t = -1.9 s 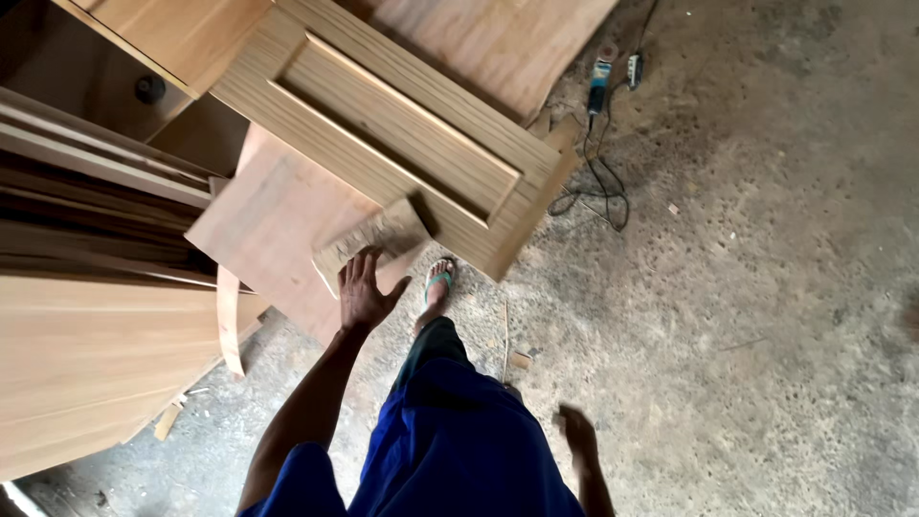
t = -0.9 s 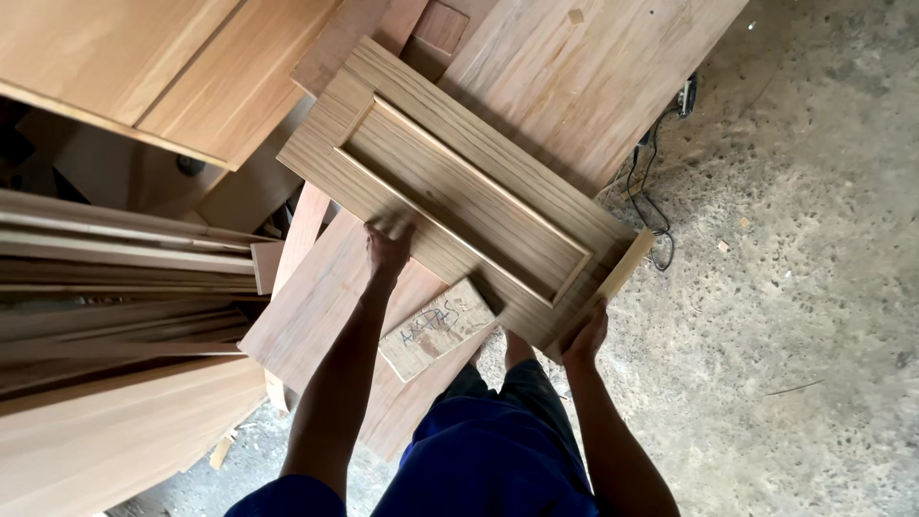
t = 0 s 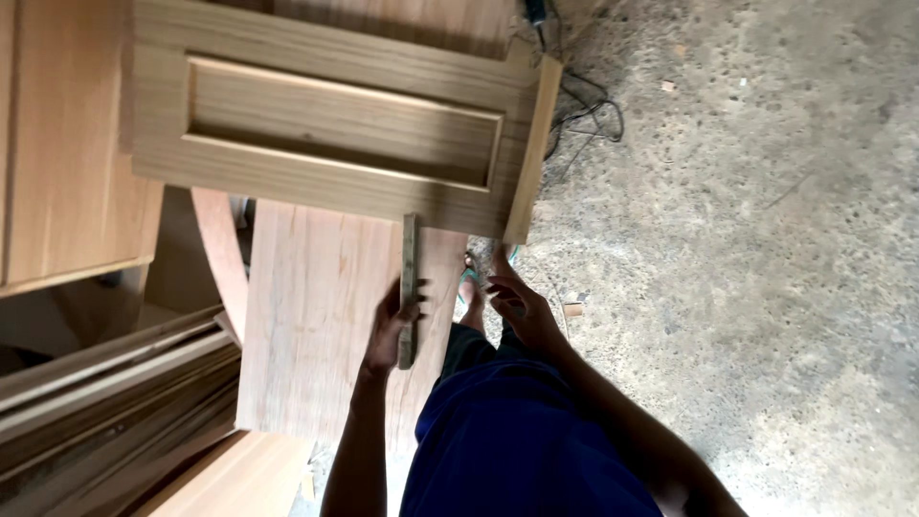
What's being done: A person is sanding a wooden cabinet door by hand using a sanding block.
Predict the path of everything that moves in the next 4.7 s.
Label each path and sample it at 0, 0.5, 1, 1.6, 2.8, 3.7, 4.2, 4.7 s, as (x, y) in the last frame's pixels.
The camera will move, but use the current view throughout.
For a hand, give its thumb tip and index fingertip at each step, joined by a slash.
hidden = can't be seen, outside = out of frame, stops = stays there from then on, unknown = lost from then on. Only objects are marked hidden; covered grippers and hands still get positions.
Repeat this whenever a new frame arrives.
wooden panel cabinet door: (342, 122) (342, 122) (355, 122) (372, 108) (380, 102) (396, 112) stops
wooden sanding block: (409, 290) (517, 297) (522, 217) (517, 163) (576, 173) (531, 183) (507, 306) (543, 128)
left hand: (424, 304)/(401, 277) (478, 299)/(501, 302) (457, 135)/(429, 92) (469, 124)/(436, 79) (470, 122)/(437, 76) (473, 127)/(440, 81) (473, 128)/(440, 82) (435, 117)/(431, 84)
right hand: (493, 296)/(494, 266) (564, 270)/(511, 250) (542, 180)/(570, 162) (537, 118)/(571, 101) (619, 118)/(612, 114) (557, 159)/(569, 152) (544, 261)/(549, 252) (558, 115)/(572, 109)

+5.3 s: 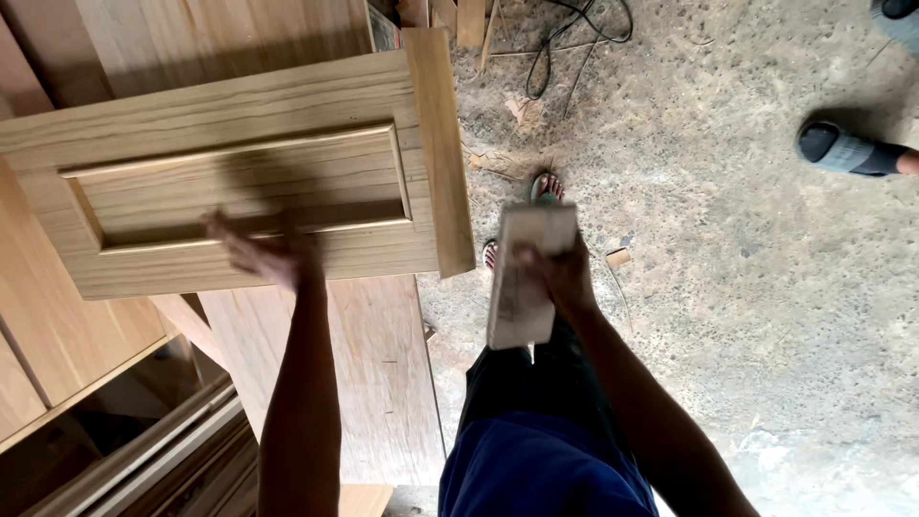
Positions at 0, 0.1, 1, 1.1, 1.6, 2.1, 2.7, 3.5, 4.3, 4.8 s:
wooden sanding block: (530, 274) (502, 220) (438, 90) (456, 193) (461, 217) (462, 233) (469, 246) (439, 123) (450, 161) (447, 102)
left hand: (281, 204)/(218, 205) (259, 225)/(207, 252) (257, 235)/(211, 266) (256, 228)/(209, 259) stops
right hand: (541, 225)/(535, 221) (475, 190)/(527, 155) (410, 69)/(445, 35) (436, 177)/(484, 125) (430, 195)/(476, 142) (429, 208)/(475, 150) (443, 219)/(482, 165) (410, 106)/(449, 64) (430, 150)/(465, 103) (433, 81)/(459, 63)

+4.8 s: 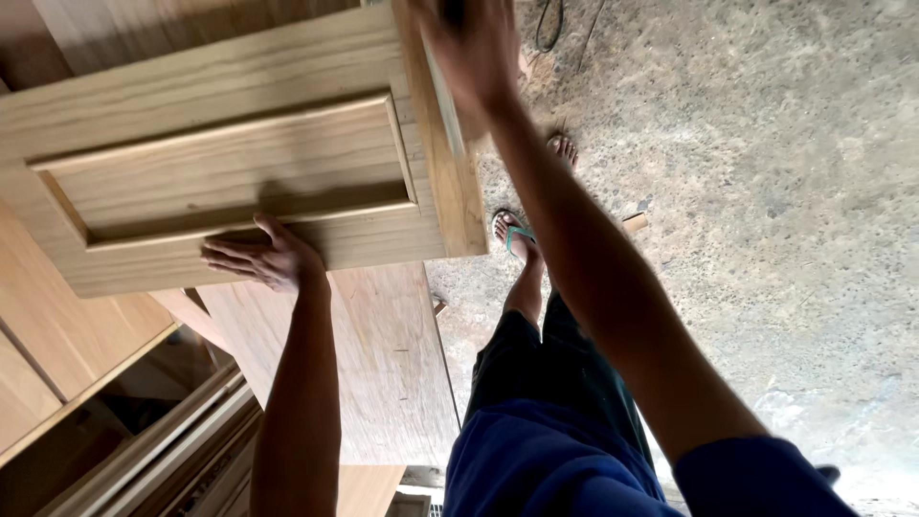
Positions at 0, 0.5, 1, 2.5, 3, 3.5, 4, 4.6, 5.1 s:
wooden panel cabinet door: (233, 174) (222, 176) (214, 182) (226, 182) (214, 182) (209, 194) (258, 231) stops
wooden sanding block: (455, 60) (447, 44) (451, 44) (460, 132) (438, 91) (464, 240) (676, 286) (625, 103) (494, 137)
thin orange-brown veneer strip: (458, 194) (458, 194) (458, 194) (458, 194) (458, 194) (458, 194) (458, 194) (487, 166) (499, 208)
left hand: (254, 218)/(205, 248) (258, 221)/(205, 248) (259, 216)/(203, 244) (253, 217)/(203, 246) (254, 219)/(201, 247) (256, 215)/(202, 243) (421, 207)/(373, 199) (540, 195)/(504, 190) (504, 223)/(497, 242)
right hand: (438, 35)/(468, 11) (411, 8)/outside outside (441, 118)/(476, 68) (419, 76)/(455, 52) (441, 227)/(476, 158) (713, 251)/(641, 235) (614, 143)/(604, 18) (535, 167)/(463, 124)

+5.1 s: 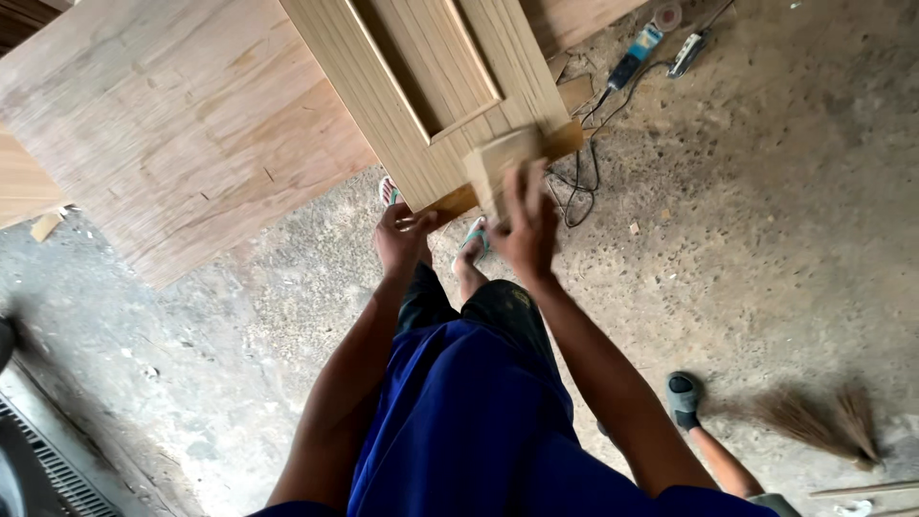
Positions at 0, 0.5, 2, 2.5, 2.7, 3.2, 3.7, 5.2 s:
wooden sanding block: (507, 184) (475, 193) (479, 180) (462, 184) (484, 177) (448, 216) (459, 211) (465, 219)
thin orange-brown veneer strip: (452, 205) (433, 207) (427, 208) (421, 211) (420, 212) (387, 214) (348, 215) (343, 213)
left hand: (440, 213)/(415, 214) (442, 209)/(416, 211) (426, 211)/(408, 211) (415, 216)/(404, 218) (418, 217)/(407, 216) (401, 228)/(393, 227) (342, 188)/(340, 189) (344, 180)/(341, 187)
right hand: (493, 217)/(513, 163) (485, 215)/(485, 165) (480, 213)/(484, 169) (455, 218)/(466, 179) (455, 220)/(466, 182) (443, 230)/(466, 200) (443, 243)/(445, 198) (441, 244)/(448, 207)

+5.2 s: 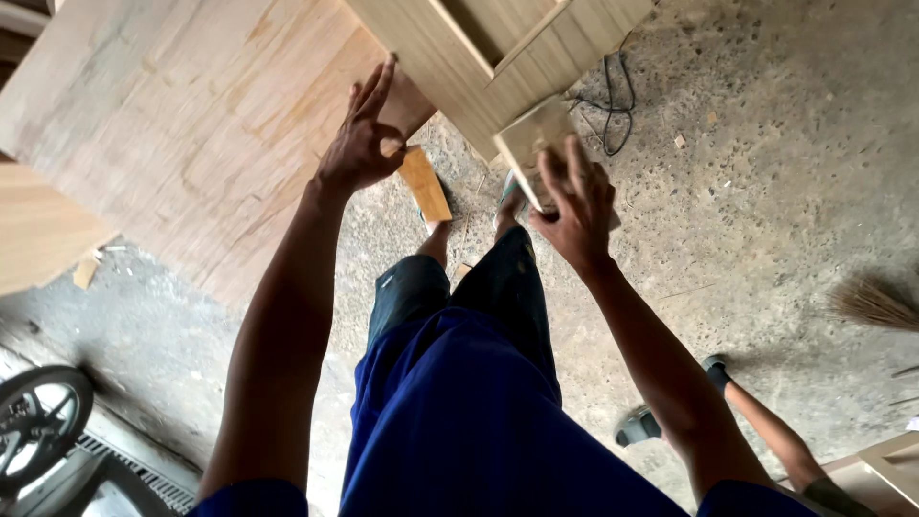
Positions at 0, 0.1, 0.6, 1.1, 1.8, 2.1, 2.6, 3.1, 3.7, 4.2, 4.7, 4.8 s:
wooden sanding block: (553, 162) (525, 156) (528, 143) (520, 151) (562, 98) (644, 40) (637, 29) (638, 11) (628, 87) (628, 45) (614, 32) (542, 98)
thin orange-brown veneer strip: (424, 184) (419, 183) (420, 187) (415, 195) (434, 186) (446, 164) (456, 164) (446, 169) (445, 173) (446, 169) (441, 182) (439, 183)
left hand: (409, 149)/(407, 157) (408, 149)/(406, 158) (408, 156)/(404, 164) (411, 157)/(403, 166) (411, 157)/(409, 150) (415, 144)/(413, 143) (423, 141)/(423, 139) (415, 146)/(414, 146) (420, 149)/(418, 147) (416, 151)/(415, 152) stops
right hand: (523, 197)/(538, 151) (507, 194)/(517, 145) (512, 191)/(521, 137) (517, 188)/(522, 136) (548, 151)/(550, 102) (608, 100)/(637, 26) (610, 100)/(622, 20) (620, 90)/(636, 5) (623, 120)/(622, 57) (604, 113)/(619, 37) (572, 88)/(611, 29) (526, 153)/(554, 96)

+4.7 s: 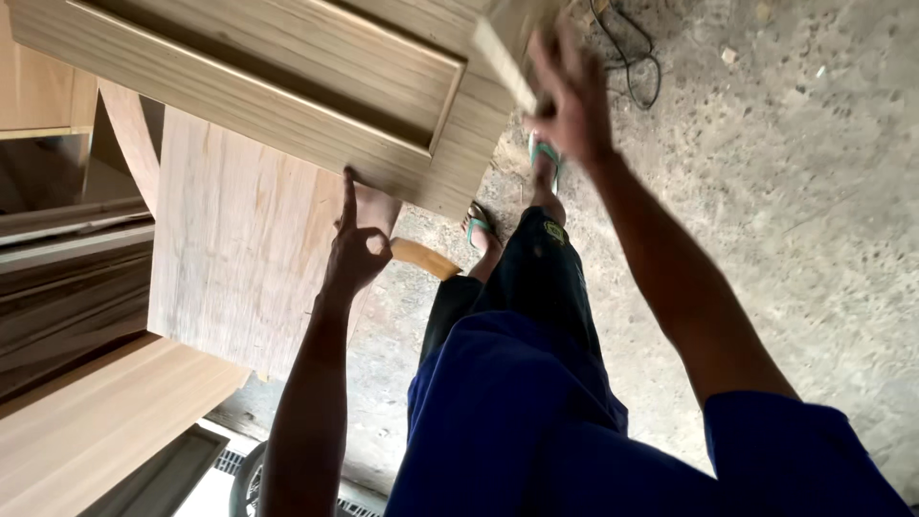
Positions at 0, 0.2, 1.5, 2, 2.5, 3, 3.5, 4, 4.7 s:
wooden sanding block: (527, 57) (491, 142) (536, 131) (524, 114) (563, 69) (563, 83) (527, 115) (487, 199) (558, 64)
right hand: (514, 121)/(519, 60) (503, 191)/(497, 140) (529, 178)/(523, 128) (522, 165)/(520, 110) (551, 125)/(562, 61) (548, 138)/(547, 81) (526, 160)/(511, 113) (504, 196)/(467, 178) (520, 120)/(551, 52)

